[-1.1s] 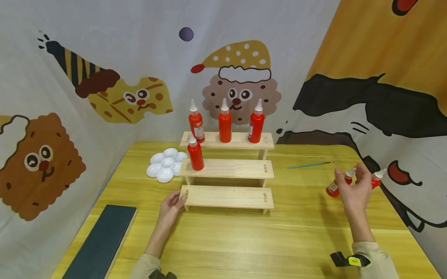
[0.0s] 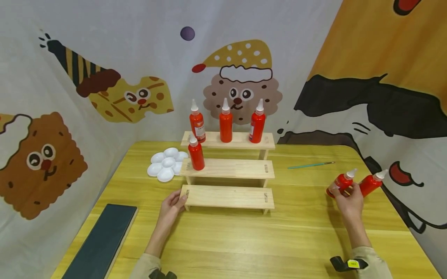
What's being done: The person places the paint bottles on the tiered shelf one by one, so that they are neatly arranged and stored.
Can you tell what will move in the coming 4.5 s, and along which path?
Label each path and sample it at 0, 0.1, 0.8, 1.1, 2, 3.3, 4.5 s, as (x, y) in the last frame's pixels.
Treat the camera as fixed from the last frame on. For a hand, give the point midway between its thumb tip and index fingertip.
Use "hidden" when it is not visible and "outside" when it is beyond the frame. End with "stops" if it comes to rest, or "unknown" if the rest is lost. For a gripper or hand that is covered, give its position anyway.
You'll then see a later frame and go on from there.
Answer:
red paint bottle: (341, 184) (341, 183) (337, 174) (332, 168) (294, 153) (231, 154) (227, 155)
right hand: (343, 185) (342, 185) (336, 173) (329, 166) (293, 156) (230, 154) (268, 161)

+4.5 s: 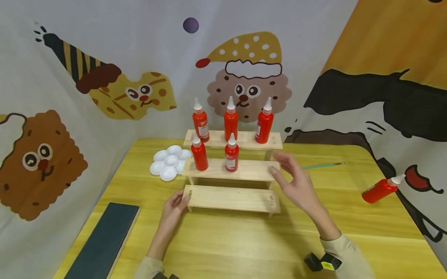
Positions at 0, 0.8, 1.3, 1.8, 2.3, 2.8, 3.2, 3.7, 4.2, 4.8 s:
red paint bottle: (381, 191) (381, 191) (381, 191) (383, 192) (378, 191) (381, 190) (383, 184) (374, 180) (359, 179) (333, 171)
right hand: (275, 164) (391, 164) (412, 182) (394, 187) (381, 192) (381, 191) (382, 184) (369, 179) (351, 177) (327, 171)

